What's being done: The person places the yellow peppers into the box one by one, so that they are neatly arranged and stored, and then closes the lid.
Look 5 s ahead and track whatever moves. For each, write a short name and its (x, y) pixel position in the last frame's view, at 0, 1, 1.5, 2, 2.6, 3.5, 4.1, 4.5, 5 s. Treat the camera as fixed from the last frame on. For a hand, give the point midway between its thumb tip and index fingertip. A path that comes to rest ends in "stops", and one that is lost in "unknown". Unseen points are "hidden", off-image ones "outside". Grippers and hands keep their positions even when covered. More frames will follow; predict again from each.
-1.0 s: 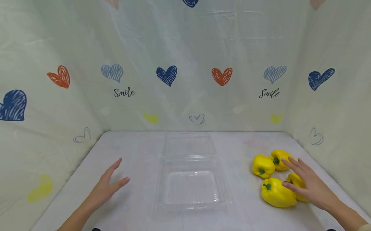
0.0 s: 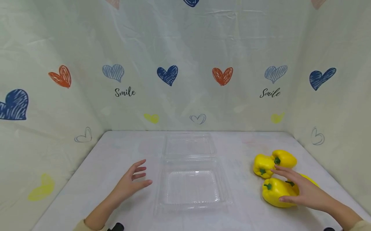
yellow bell pepper: (279, 192) (279, 192) (276, 191) (269, 184) (261, 177) (245, 171) (237, 169) (232, 167) (223, 166)
left hand: (146, 172) (159, 179) (160, 178) stops
right hand: (276, 187) (273, 194) (270, 191) (263, 184) (254, 178) (239, 172) (230, 170) (226, 169) (217, 167)

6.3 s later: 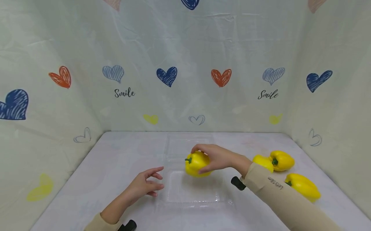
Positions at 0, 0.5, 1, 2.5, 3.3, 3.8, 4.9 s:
yellow bell pepper: (199, 164) (190, 165) (184, 171) (180, 176) stops
right hand: (194, 165) (183, 166) (177, 171) (185, 168) (205, 163) (218, 162) (247, 167)

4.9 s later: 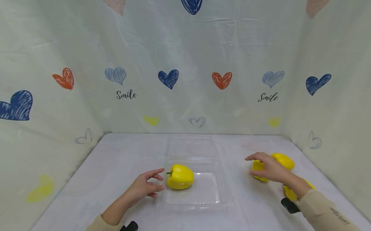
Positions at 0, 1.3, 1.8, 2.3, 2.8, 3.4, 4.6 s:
yellow bell pepper: (262, 170) (262, 170) (263, 172) (257, 170) (249, 166) (239, 164) (216, 165)
right hand: (247, 168) (263, 172) (259, 174) (254, 172) (245, 170) (235, 168) (213, 169)

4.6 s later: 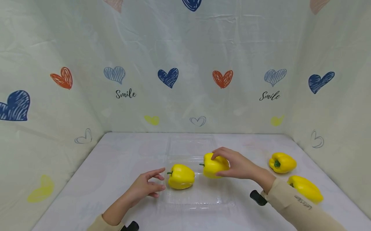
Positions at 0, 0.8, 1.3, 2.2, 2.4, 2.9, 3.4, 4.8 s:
yellow bell pepper: (217, 165) (209, 172) stops
right hand: (213, 170) (205, 175) (206, 176) (220, 174) (224, 174) (238, 176) (249, 175) (274, 176)

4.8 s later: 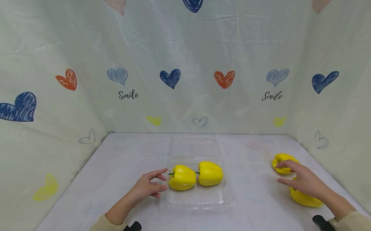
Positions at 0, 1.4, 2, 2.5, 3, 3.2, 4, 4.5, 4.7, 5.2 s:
yellow bell pepper: (306, 194) (306, 192) (301, 192) (294, 189) (285, 185) (282, 184) (270, 179) (263, 177) (261, 176) (254, 174)
right hand: (277, 177) (301, 192) (294, 190) (287, 186) (279, 183) (275, 182) (263, 178) (256, 177) (253, 175) (246, 174)

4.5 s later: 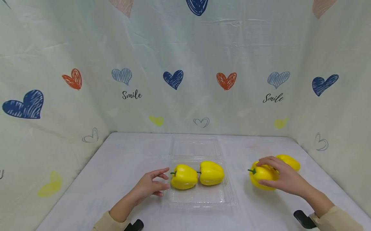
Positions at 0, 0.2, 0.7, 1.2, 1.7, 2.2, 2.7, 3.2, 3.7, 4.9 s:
yellow bell pepper: (264, 176) (262, 175) (255, 173) (248, 172) (241, 172) (231, 172) (221, 174) (210, 177) (197, 182) (188, 190)
right hand: (257, 176) (254, 175) (247, 174) (241, 174) (233, 174) (224, 175) (213, 176) (202, 179) (189, 184) (182, 193)

